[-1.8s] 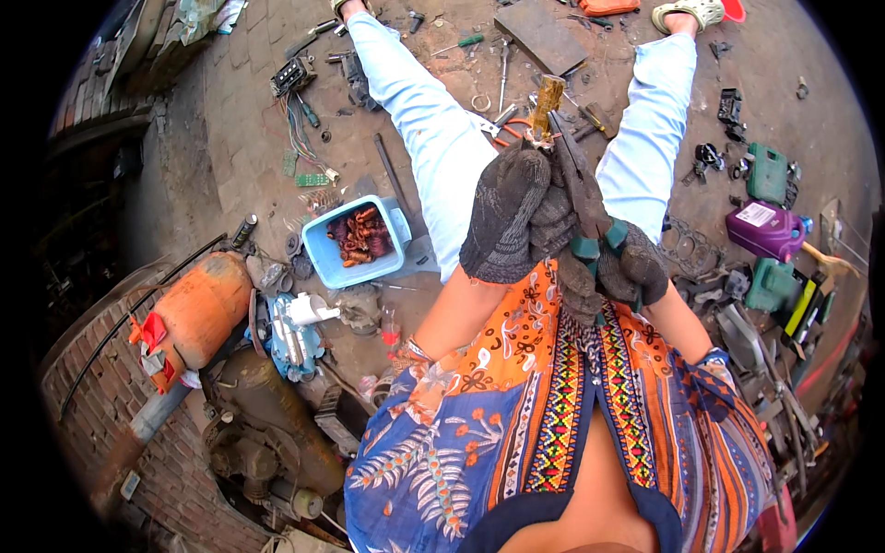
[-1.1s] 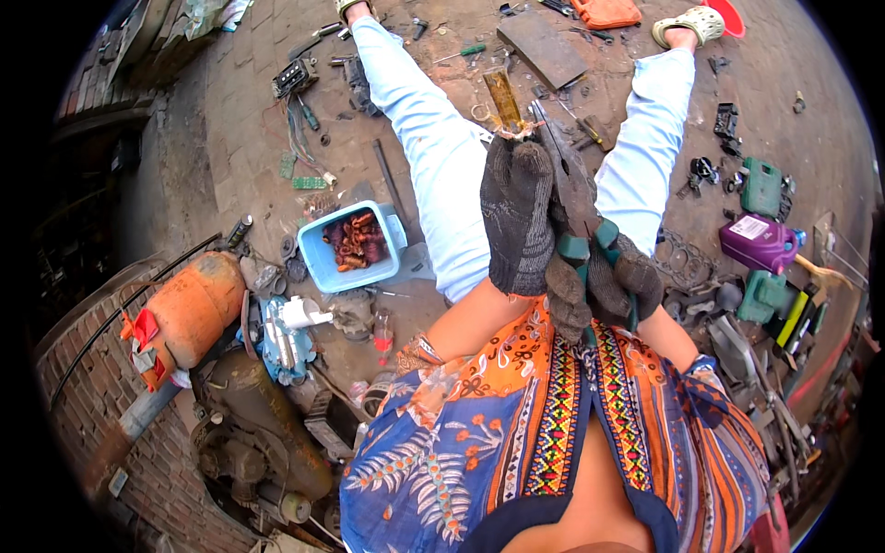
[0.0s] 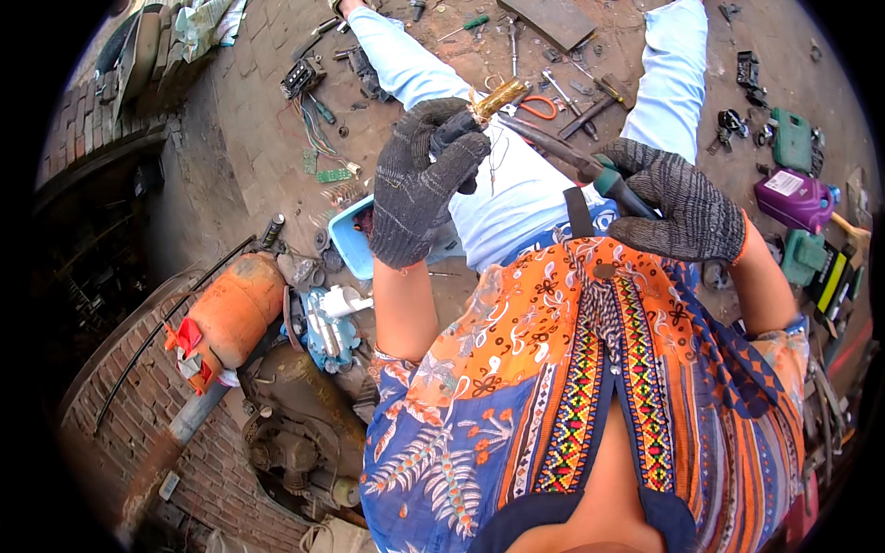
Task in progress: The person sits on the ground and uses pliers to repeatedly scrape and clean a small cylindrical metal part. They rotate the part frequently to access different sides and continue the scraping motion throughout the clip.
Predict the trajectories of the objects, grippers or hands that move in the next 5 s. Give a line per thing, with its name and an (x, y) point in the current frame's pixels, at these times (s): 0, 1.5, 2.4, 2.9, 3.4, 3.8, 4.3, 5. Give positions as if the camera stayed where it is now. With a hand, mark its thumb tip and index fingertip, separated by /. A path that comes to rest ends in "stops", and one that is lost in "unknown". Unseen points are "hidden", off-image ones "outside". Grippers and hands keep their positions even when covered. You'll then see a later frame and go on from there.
small brass-colored cylindrical part with black base: (480, 112) (518, 190) (514, 213) (261, 163) (435, 143) (485, 165) (507, 178) (508, 178)
green-handled needle-nose pliers: (586, 166) (597, 231) (612, 243) (694, 233) (653, 144) (605, 194) (598, 200) (599, 192)
left hand: (477, 141)/(463, 110) (517, 214)/(521, 175) (511, 247)/(495, 219) (306, 164)/(299, 177) (468, 176)/(454, 185) (509, 204)/(489, 198) (521, 216)/(491, 203) (510, 217)/(481, 206)
right hand: (619, 234)/(629, 217) (627, 274)/(641, 255) (659, 288)/(642, 255) (697, 249)/(694, 225) (671, 202)/(677, 182) (642, 239)/(638, 207) (642, 235)/(638, 206) (644, 221)/(640, 201)

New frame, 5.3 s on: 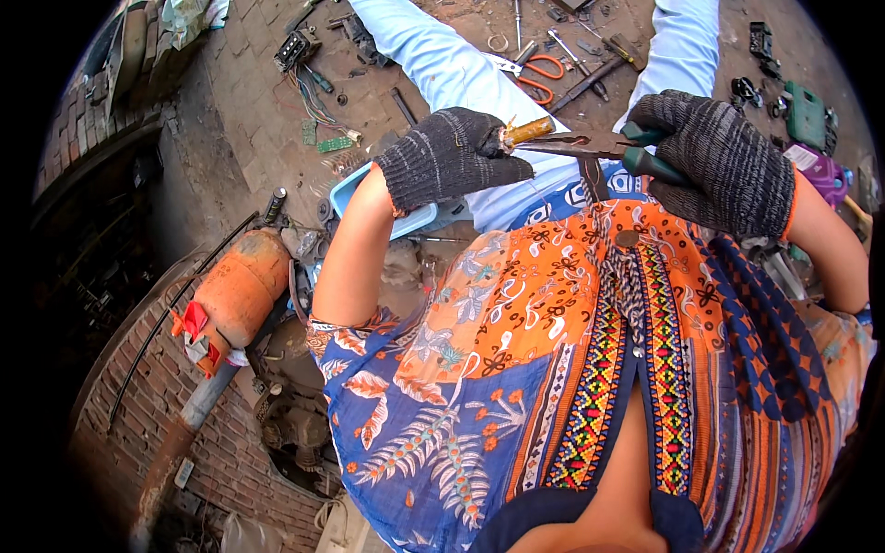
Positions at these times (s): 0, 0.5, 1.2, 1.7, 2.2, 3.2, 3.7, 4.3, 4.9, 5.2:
small brass-colored cylindrical part with black base: (517, 134) (527, 148) (546, 108) (533, 109) (536, 113) (535, 117) (529, 112) (536, 167) (537, 259) (522, 261)
green-handled needle-nose pliers: (613, 147) (616, 166) (653, 81) (654, 131) (639, 132) (636, 126) (613, 114) (638, 180) (654, 263) (655, 248)
left hand: (519, 174)/(488, 163) (528, 180)/(493, 167) (572, 152)/(584, 138) (551, 148)/(547, 143) (545, 158)/(523, 143) (539, 157)/(521, 149) (532, 148)/(516, 150) (532, 202)/(523, 167) (502, 272)/(514, 235) (475, 229)/(486, 198)
right hand: (665, 185)/(656, 157) (672, 202)/(665, 179) (686, 150)/(668, 118) (700, 191)/(690, 154) (691, 172)/(671, 135) (688, 162)/(673, 131) (650, 133)/(661, 113) (686, 215)/(679, 182) (703, 299)/(688, 254) (749, 253)/(742, 217)

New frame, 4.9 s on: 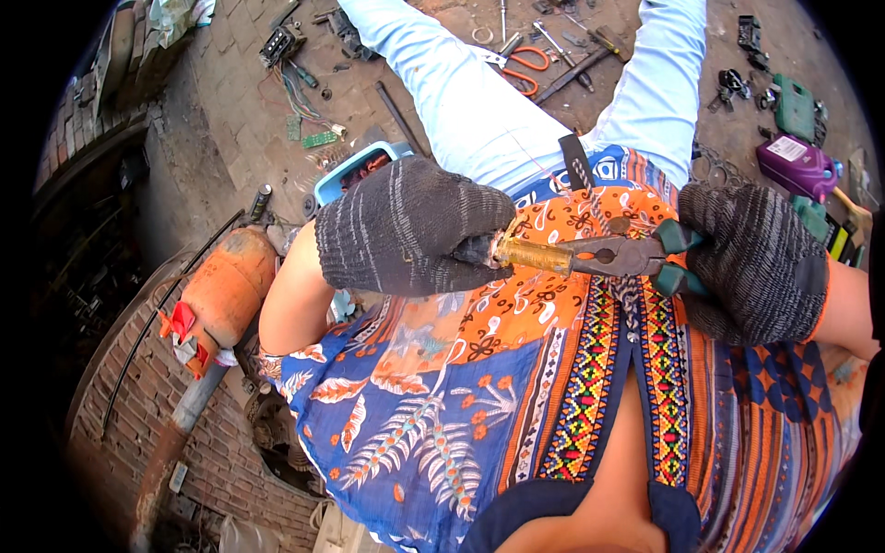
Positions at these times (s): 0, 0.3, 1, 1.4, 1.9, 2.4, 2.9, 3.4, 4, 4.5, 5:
small brass-colored cylindrical part with black base: (516, 253) (501, 256) (454, 148) (488, 165) (481, 161) (484, 175) (480, 191) (479, 189) (488, 113) (429, 22) (429, 161)
green-handled needle-nose pliers: (646, 257) (647, 241) (639, 141) (599, 157) (599, 176) (605, 189) (609, 192) (604, 185) (571, 142) (537, 89) (620, 181)
left hand: (478, 268)/(490, 227) (450, 222)/(461, 188) (404, 123)/(431, 95) (437, 127)/(469, 100) (439, 116)/(479, 89) (461, 114)/(485, 90) (474, 120)/(495, 101) (480, 125)/(497, 101) (464, 88)/(445, 79) (425, 29)/(400, 27) (427, 197)/(421, 163)
right hand: (700, 297)/(684, 247) (748, 246)/(740, 209) (700, 201)/(679, 159) (662, 214)/(652, 181) (653, 242)/(650, 214) (664, 254)/(659, 244) (668, 264)/(667, 258) (679, 249)/(644, 250) (597, 189)/(611, 192) (566, 138)/(577, 122) (675, 234)/(678, 208)

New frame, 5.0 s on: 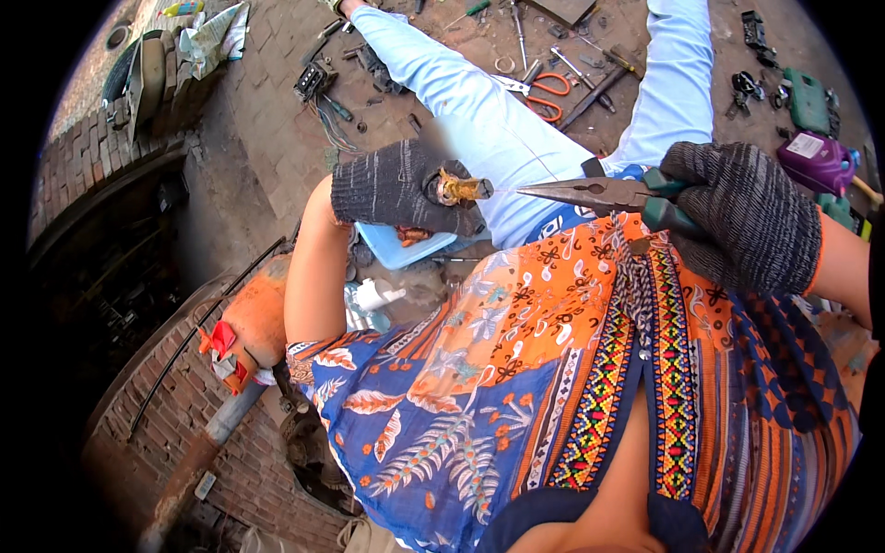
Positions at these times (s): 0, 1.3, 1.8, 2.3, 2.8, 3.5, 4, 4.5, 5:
small brass-colored cylindrical part with black base: (460, 189) (518, 189) (514, 187) (515, 165) (479, 38) (461, 60) (496, 56) (575, 72) (589, 93)
green-handled needle-nose pliers: (633, 196) (623, 182) (618, 184) (607, 175) (541, 89) (559, 108) (600, 63) (628, 31) (639, 43)
left hand: (461, 222)/(454, 192) (479, 139)/(492, 126) (477, 136)/(490, 125) (475, 105)/(485, 92) (449, 33)/(441, 31) (467, 74)/(456, 62) (507, 81)/(482, 77) (607, 109)/(599, 85) (605, 137)/(592, 103)
right hand: (688, 241)/(689, 216) (682, 231)/(679, 200) (676, 228)/(673, 206) (646, 214)/(651, 219) (567, 146)/(562, 132) (584, 150)/(583, 129) (619, 105)/(612, 109) (606, 99)/(602, 78) (614, 125)/(612, 104)

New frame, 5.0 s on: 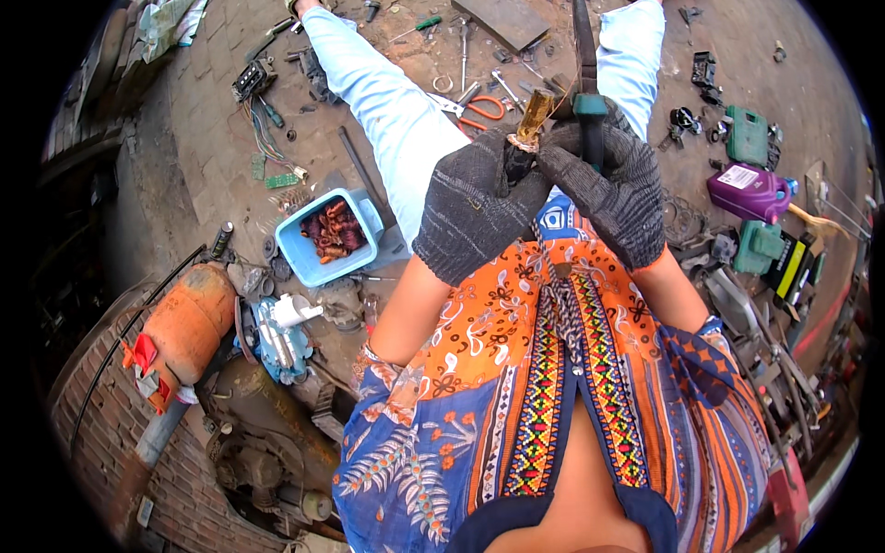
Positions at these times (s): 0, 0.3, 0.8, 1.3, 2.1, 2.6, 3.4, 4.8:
small brass-colored cylindrical part with black base: (528, 131) (472, 116) (482, 121) (482, 116) (517, 185) (503, 207) (378, 133) (459, 178)
green-handled needle-nose pliers: (588, 91) (599, 146) (575, 191) (571, 192) (593, 243) (587, 255) (648, 232) (548, 189)
left hand: (538, 174)/(529, 141) (502, 148)/(488, 125) (494, 149)/(475, 119) (491, 147)/(471, 113) (478, 172)/(486, 150) (459, 177)/(467, 158) (355, 144)/(351, 134) (417, 149)/(433, 124)
right hand: (549, 165)/(549, 145) (591, 209)/(594, 199) (590, 248)/(588, 219) (586, 247)/(590, 223) (615, 273)/(613, 295) (618, 285)/(619, 301) (670, 281)/(663, 275) (580, 236)/(582, 215)

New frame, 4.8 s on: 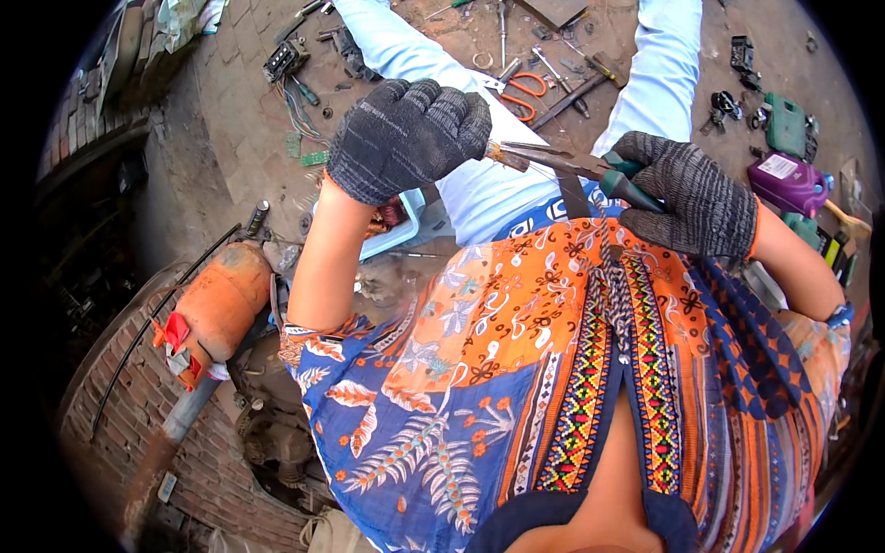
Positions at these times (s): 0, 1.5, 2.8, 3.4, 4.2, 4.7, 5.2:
small brass-colored cylindrical part with black base: (505, 156) (528, 131) (483, 104) (376, 67) (488, 96) (493, 113) (503, 139)
green-handled needle-nose pliers: (599, 170) (621, 186) (651, 180) (622, 120) (594, 143) (605, 158) (605, 157)
left hand: (459, 127)/(475, 100) (498, 133)/(489, 127) (466, 111)/(462, 99) (367, 89)/(354, 82) (453, 95)/(437, 82) (448, 103)/(446, 92) (461, 124)/(464, 92)
right hand: (631, 221)/(633, 198) (647, 228)/(661, 251) (683, 232)/(695, 238) (649, 172)/(649, 155) (626, 190)/(624, 160) (641, 208)/(638, 179) (646, 203)/(641, 173)

